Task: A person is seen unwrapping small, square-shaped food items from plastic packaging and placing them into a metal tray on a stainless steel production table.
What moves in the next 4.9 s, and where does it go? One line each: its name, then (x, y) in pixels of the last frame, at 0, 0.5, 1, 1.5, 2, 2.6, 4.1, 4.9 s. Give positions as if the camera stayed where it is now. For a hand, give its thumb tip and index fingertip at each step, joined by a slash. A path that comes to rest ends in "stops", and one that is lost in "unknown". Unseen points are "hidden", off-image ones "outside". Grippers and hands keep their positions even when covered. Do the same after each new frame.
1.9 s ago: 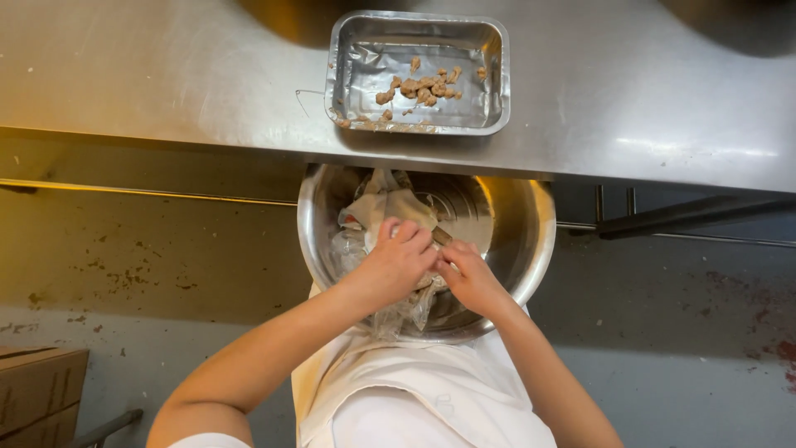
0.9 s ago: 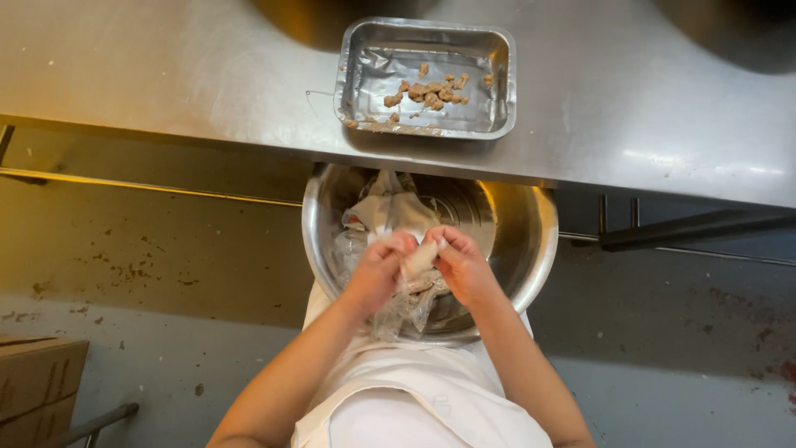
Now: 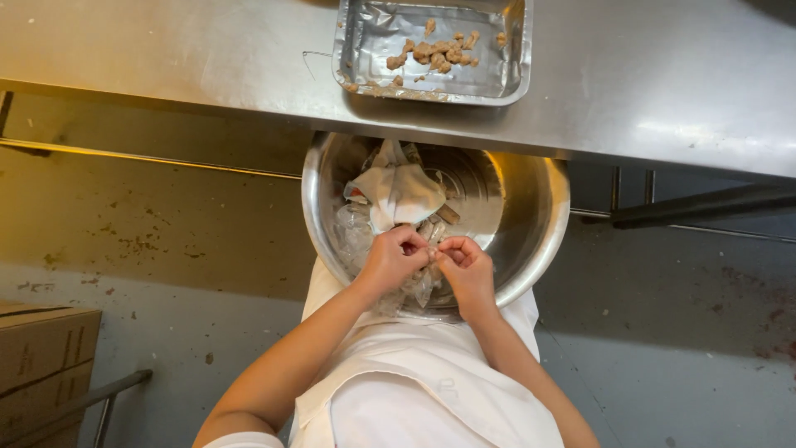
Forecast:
white patterned cloth: (396, 194) (396, 194) (444, 205) (396, 202) (408, 206) stops
plastic-wrapped tan food roll: (433, 254) (446, 244) (457, 244) hidden hidden hidden hidden hidden
plastic-wrapped tan food roll: hidden hidden hidden hidden hidden (430, 243) (558, 233) (432, 235)
left hand: (427, 254)/(426, 249) (441, 236)/(443, 236) (446, 224)/(444, 186) (391, 146)/(400, 149) (354, 61)/(326, 3) (409, 152)/(415, 162) (428, 82)/(428, 82) (417, 190)/(425, 205)
right hand: (437, 254)/(441, 245) (439, 248)/(436, 248) (460, 220)/(451, 220) (430, 192)/(424, 193) (433, 280)/(432, 279) (437, 225)/(428, 235) (565, 237)/(547, 254) (441, 207)/(435, 211)

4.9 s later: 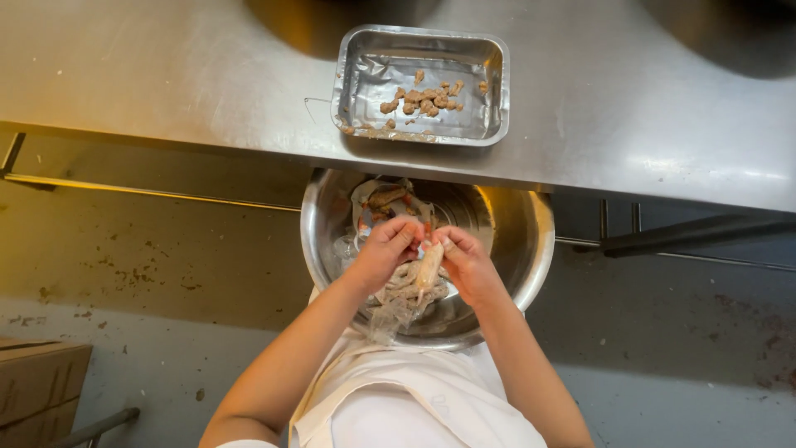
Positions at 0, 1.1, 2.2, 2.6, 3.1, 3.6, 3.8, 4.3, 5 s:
white patterned cloth: (388, 205) (388, 205) (429, 217) (390, 193) (425, 237) (429, 245) (436, 223) (414, 238) (414, 238)
plastic-wrapped tan food roll: (429, 264) (427, 282) (438, 256) (427, 229) hidden hidden hidden hidden hidden
plastic-wrapped tan food roll: hidden hidden hidden hidden hidden hidden hidden (436, 249) (450, 268)
left hand: (415, 222)/(422, 235) (430, 282)/(427, 278) (435, 219)/(430, 215) (395, 198)/(397, 192) (444, 232)/(444, 227) (398, 226)/(415, 189) (411, 234)/(413, 218) (422, 249)/(418, 236) (405, 196)/(409, 196)
right hand: (437, 237)/(432, 241) (431, 283)/(433, 278) (440, 233)/(436, 229) (462, 223)/(450, 221) (441, 250)/(446, 237) (462, 244)/(453, 252) (453, 242)/(454, 251) (424, 247)/(424, 236) (454, 245)/(436, 237)

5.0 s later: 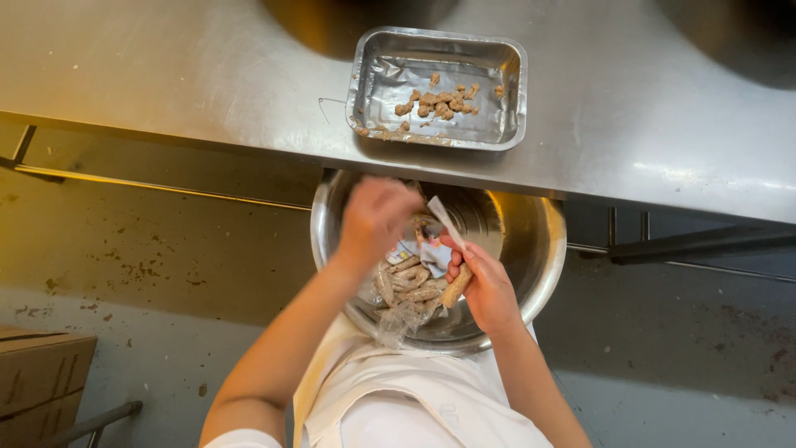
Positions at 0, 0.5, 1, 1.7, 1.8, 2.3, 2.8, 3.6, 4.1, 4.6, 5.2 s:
white patterned cloth: (420, 246) (420, 246) (420, 246) (420, 246) (420, 246) (420, 246) (466, 259) (390, 223) stops
plastic-wrapped tan food roll: (460, 274) (440, 244) (441, 253) (440, 289) (441, 290) (462, 280) (462, 280) (439, 232) (439, 232) hidden hidden
plastic-wrapped tan food roll: hidden hidden hidden hidden hidden hidden hidden hidden (434, 276) (454, 280) (442, 283)
left hand: (417, 201)/(421, 201) (441, 251)/(437, 232) (435, 243)/(438, 250) (435, 290)/(432, 290) (437, 293)/(434, 291) (461, 269)/(460, 272) (464, 268)/(463, 232) (426, 279)/(436, 261) (432, 269)/(432, 262) (460, 253)/(462, 253) (422, 205)/(431, 208)
right hand: (465, 251)/(446, 243) (444, 251)/(440, 249) (440, 263)/(441, 254) (445, 290)/(449, 279) (445, 290)/(447, 281) (462, 278)/(456, 272) (470, 267)/(465, 265) (450, 259)/(446, 250) (437, 290)/(446, 288) (455, 269)/(443, 255) (444, 273)/(438, 279)

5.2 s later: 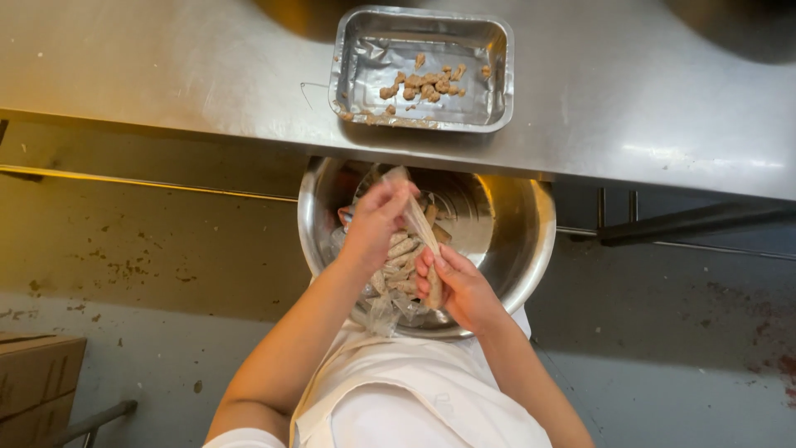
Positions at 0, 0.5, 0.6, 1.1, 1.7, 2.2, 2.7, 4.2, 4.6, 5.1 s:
white patterned cloth: (357, 209) (357, 209) (357, 209) (357, 209) (357, 209) (357, 209) (357, 209) (357, 209) (357, 209) (385, 208)
plastic-wrapped tan food roll: (433, 268) (445, 243) (457, 251) (538, 257) (417, 218) (408, 261) (416, 241) (428, 256) (421, 274) (432, 267)
left hand: (411, 189)/(419, 192) (437, 253)/(434, 250) (451, 259)/(443, 251) (366, 124)/(387, 97) (416, 233)/(427, 252) (418, 231)/(420, 246) (324, 153)/(310, 114) (428, 261)/(427, 261) (420, 273)/(419, 268) (412, 211)/(413, 195)
right hand: (435, 257)/(429, 264) (447, 256)/(443, 262) (458, 261)/(456, 269) (550, 245)/(527, 260) (434, 209)/(433, 212) (424, 249)/(424, 250) (439, 234)/(437, 233) (435, 257)/(434, 249) (425, 275)/(425, 271) (435, 251)/(426, 250)

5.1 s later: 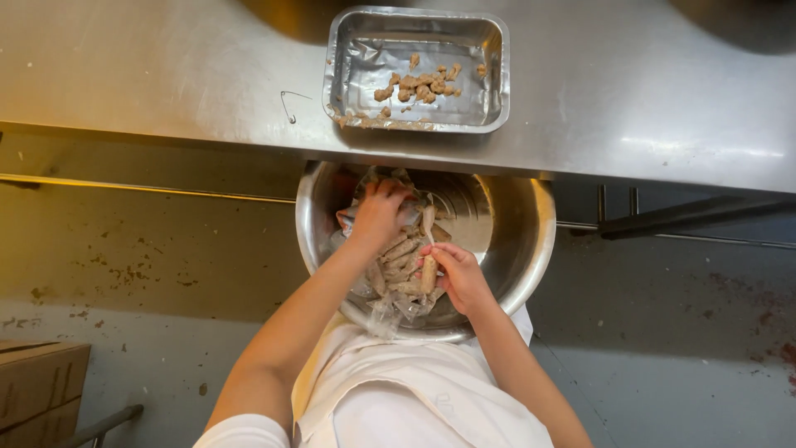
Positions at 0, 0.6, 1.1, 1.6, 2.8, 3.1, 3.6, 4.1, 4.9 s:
white patterned cloth: (379, 209) (377, 210) (363, 226) stops
plastic-wrapped tan food roll: hidden hidden hidden (434, 219) (469, 232) (560, 243) (458, 230) (405, 256) (428, 229)
left hand: (408, 209)/(409, 194) (369, 207)/(370, 209) (370, 195)/(367, 157) (426, 232)/(420, 214) (457, 225)/(454, 218) (430, 107)/(453, 77) (458, 228)/(466, 250) (317, 127)/(311, 102) (417, 220)/(426, 224)
right hand: (432, 250)/(423, 249) (383, 240)/(375, 240) (421, 237)/(413, 225) (436, 209)/(432, 222) (473, 233)/(468, 244) (572, 239)/(549, 250) (459, 217)/(453, 219) (416, 245)/(412, 244) (438, 217)/(437, 219)

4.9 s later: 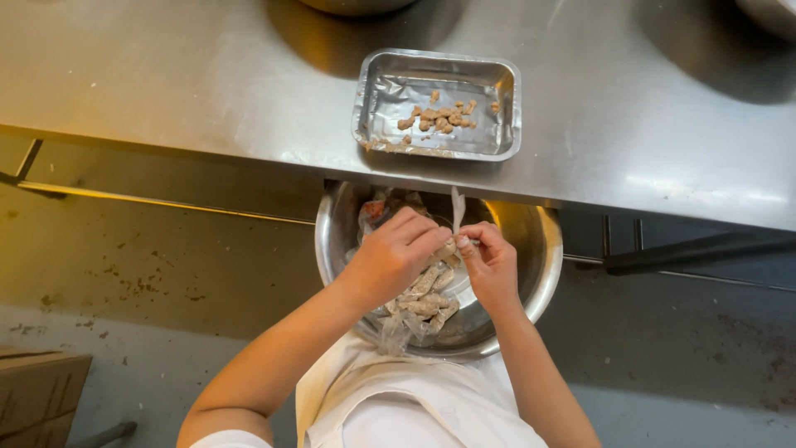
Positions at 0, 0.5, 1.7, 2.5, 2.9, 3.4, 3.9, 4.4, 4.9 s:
white patterned cloth: (377, 214) (377, 214) (377, 214) (407, 243) (402, 244) (382, 243) stops
plastic-wrapped tan food roll: (448, 246) (454, 254) (432, 286) (427, 279) hidden hidden hidden hidden hidden
plastic-wrapped tan food roll: hidden hidden hidden hidden hidden hidden (435, 258) (438, 267) (483, 272)
left hand: (440, 236)/(448, 240) (303, 113)/(305, 109) (430, 285)/(428, 285) (421, 254)/(424, 256) (390, 232)/(387, 220) (388, 121)/(380, 68) (437, 219)/(452, 217) (392, 215)/(402, 201) (477, 274)/(471, 271)
right hand: (456, 237)/(455, 239) (472, 249)/(468, 244) (442, 287)/(433, 281) (431, 272)/(424, 277) (415, 262)/(408, 271) (429, 233)/(431, 234) (440, 244)/(432, 244) (441, 267)/(432, 280) (487, 277)/(485, 289)

